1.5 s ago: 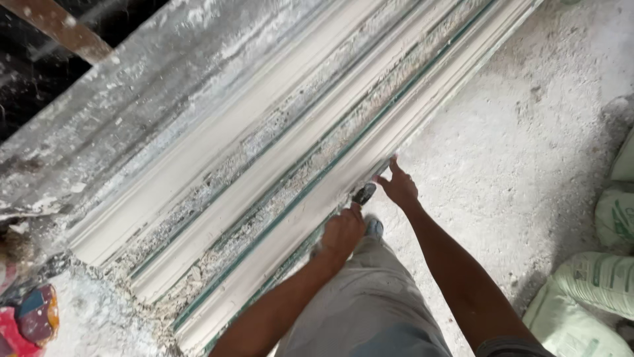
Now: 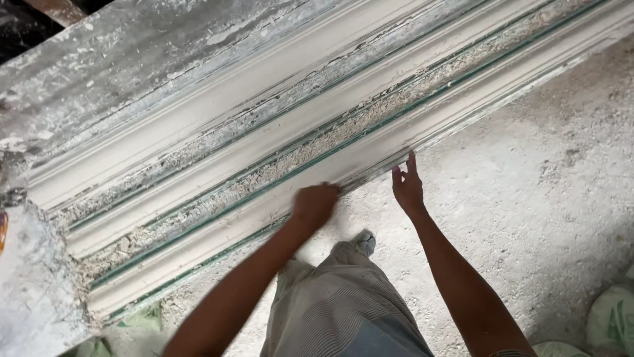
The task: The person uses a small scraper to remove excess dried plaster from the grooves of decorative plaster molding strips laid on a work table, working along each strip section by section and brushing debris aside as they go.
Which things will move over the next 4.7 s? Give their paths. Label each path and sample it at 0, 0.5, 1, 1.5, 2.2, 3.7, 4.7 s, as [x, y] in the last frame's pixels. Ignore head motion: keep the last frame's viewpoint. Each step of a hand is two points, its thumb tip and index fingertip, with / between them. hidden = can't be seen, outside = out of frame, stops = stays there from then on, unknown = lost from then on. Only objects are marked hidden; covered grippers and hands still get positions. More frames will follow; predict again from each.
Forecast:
small metal scraper: [342, 189] [345, 179] [359, 170] [337, 181] [403, 147] [419, 132] [398, 163]
left hand: [333, 198]/[345, 190] [330, 191]/[329, 185] [337, 185]/[347, 170] [326, 196]/[330, 179] [381, 154]/[386, 146] [413, 137]/[412, 133] [388, 181]/[388, 169]
right hand: [390, 161]/[413, 140] [379, 159]/[417, 139] [377, 163]/[420, 140] [379, 167]/[422, 144] [394, 157]/[433, 134] [444, 155]/[440, 147] [475, 108]/[506, 89]

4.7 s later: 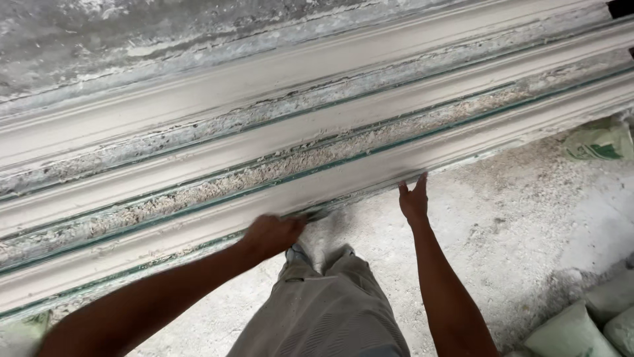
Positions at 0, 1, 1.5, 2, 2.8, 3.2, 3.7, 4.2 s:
small metal scraper: [313, 215] [337, 205] [365, 191] [350, 191] [351, 189] [400, 172] [419, 165] [296, 222]
left hand: [299, 232]/[302, 219] [313, 215]/[315, 207] [353, 201]/[353, 193] [335, 202]/[339, 192] [326, 197]/[340, 187] [386, 180]/[392, 172] [405, 169]/[401, 168] [264, 232]/[289, 218]
right hand: [397, 175]/[429, 163] [410, 175]/[445, 166] [411, 172]/[447, 160] [412, 173]/[455, 160] [415, 172]/[460, 156] [415, 174]/[460, 157] stops

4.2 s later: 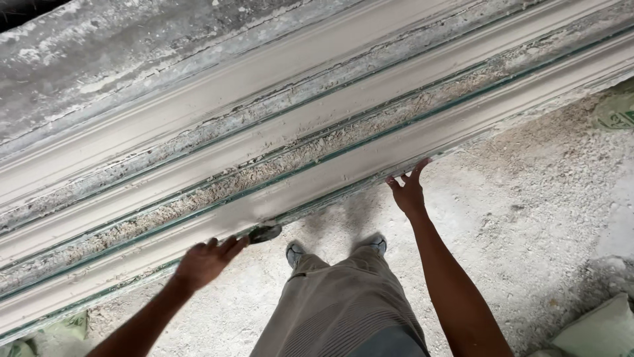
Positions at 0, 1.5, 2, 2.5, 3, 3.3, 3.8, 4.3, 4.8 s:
small metal scraper: [263, 234] [376, 179] [352, 183] [380, 173] [429, 151] [393, 171] [414, 160] [422, 156] [410, 159]
left hand: [232, 245]/[253, 231] [372, 192]/[367, 184] [338, 197]/[336, 185] [370, 182]/[365, 175] [410, 155]/[407, 151] [359, 187]/[369, 171] [394, 173]/[389, 161] [408, 166]/[409, 152] [408, 167]/[400, 158]
right hand: [384, 175]/[431, 155] [436, 143]/[479, 126] [438, 147]/[482, 129] [437, 153]/[485, 133] [434, 157]/[475, 140] [453, 166]/[473, 144] [471, 141]/[510, 100] [468, 143]/[512, 97] [467, 143]/[511, 96]

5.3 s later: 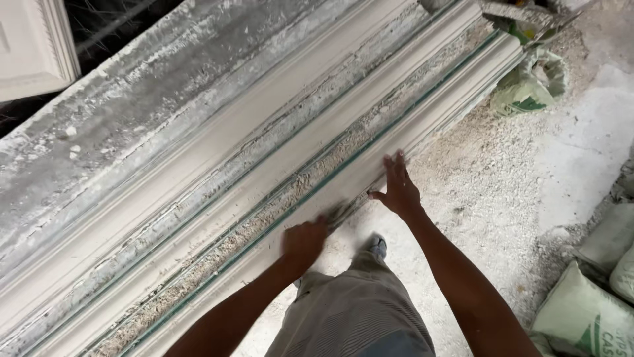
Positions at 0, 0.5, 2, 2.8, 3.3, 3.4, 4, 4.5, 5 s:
small metal scraper: [336, 215] [352, 201] [328, 226] [367, 199] [356, 200] [359, 198] [363, 197] [395, 174] [409, 153]
left hand: [327, 227]/[320, 213] [333, 220]/[329, 204] [296, 260]/[312, 232] [338, 230]/[348, 211] [354, 214]/[348, 203] [351, 214]/[347, 200] [366, 210]/[357, 196] [389, 195]/[381, 181] [406, 166]/[398, 159]
right hand: [366, 196]/[387, 149] [367, 197]/[387, 150] [371, 201]/[386, 155] [373, 194]/[385, 153] [388, 192]/[407, 164] [400, 201]/[415, 176] [419, 199]/[422, 187] [433, 186]/[432, 181] [469, 137]/[464, 132]

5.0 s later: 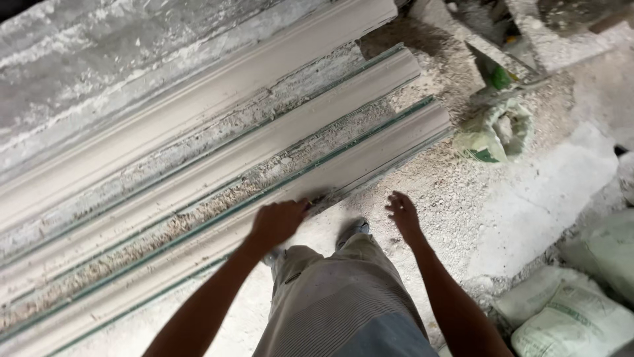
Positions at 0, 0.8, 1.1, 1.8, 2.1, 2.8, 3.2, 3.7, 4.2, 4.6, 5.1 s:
small metal scraper: [317, 202] [311, 204] [317, 205] [325, 194] [321, 203] [321, 204] [333, 195] [329, 198] [331, 195] [341, 191] [338, 191]
left hand: [307, 218]/[306, 205] [301, 213]/[304, 203] [298, 224]/[302, 210] [310, 205]/[313, 194] [303, 214]/[307, 202] [303, 214]/[308, 202] [312, 207]/[317, 194] [309, 211]/[313, 198] [311, 214]/[315, 198] [319, 205]/[324, 192] [316, 208]/[325, 191]
right hand: [390, 194]/[390, 185] [403, 145]/[412, 139] [403, 147]/[411, 144] [403, 146]/[410, 145] [401, 146]/[410, 146] [417, 146]/[414, 145] [415, 145]/[413, 145] stops

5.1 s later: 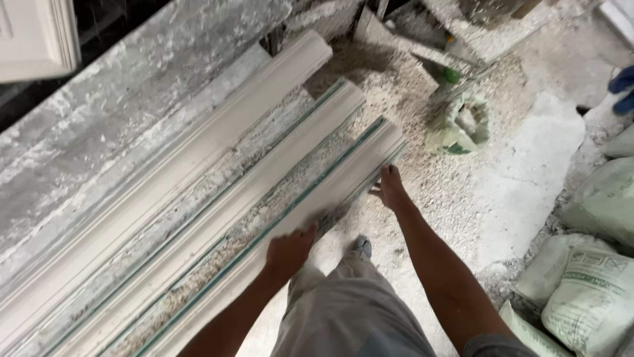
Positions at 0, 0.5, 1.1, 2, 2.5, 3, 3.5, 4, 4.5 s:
small metal scraper: [324, 221] [318, 219] [324, 218] [323, 218] [321, 216] [342, 194] [376, 159] [381, 153] [375, 165]
left hand: [306, 243]/[311, 225] [302, 233]/[302, 222] [307, 239]/[312, 222] [314, 231]/[317, 217] [316, 222]/[318, 213] [332, 209]/[339, 196] [354, 179]/[359, 166] [366, 174]/[369, 158] [371, 170]/[373, 159]
right hand: [382, 158]/[383, 158] [380, 157]/[379, 156] [383, 162]/[374, 161] [382, 161]/[372, 166] [377, 163]/[372, 164] [374, 168]/[372, 164] stops

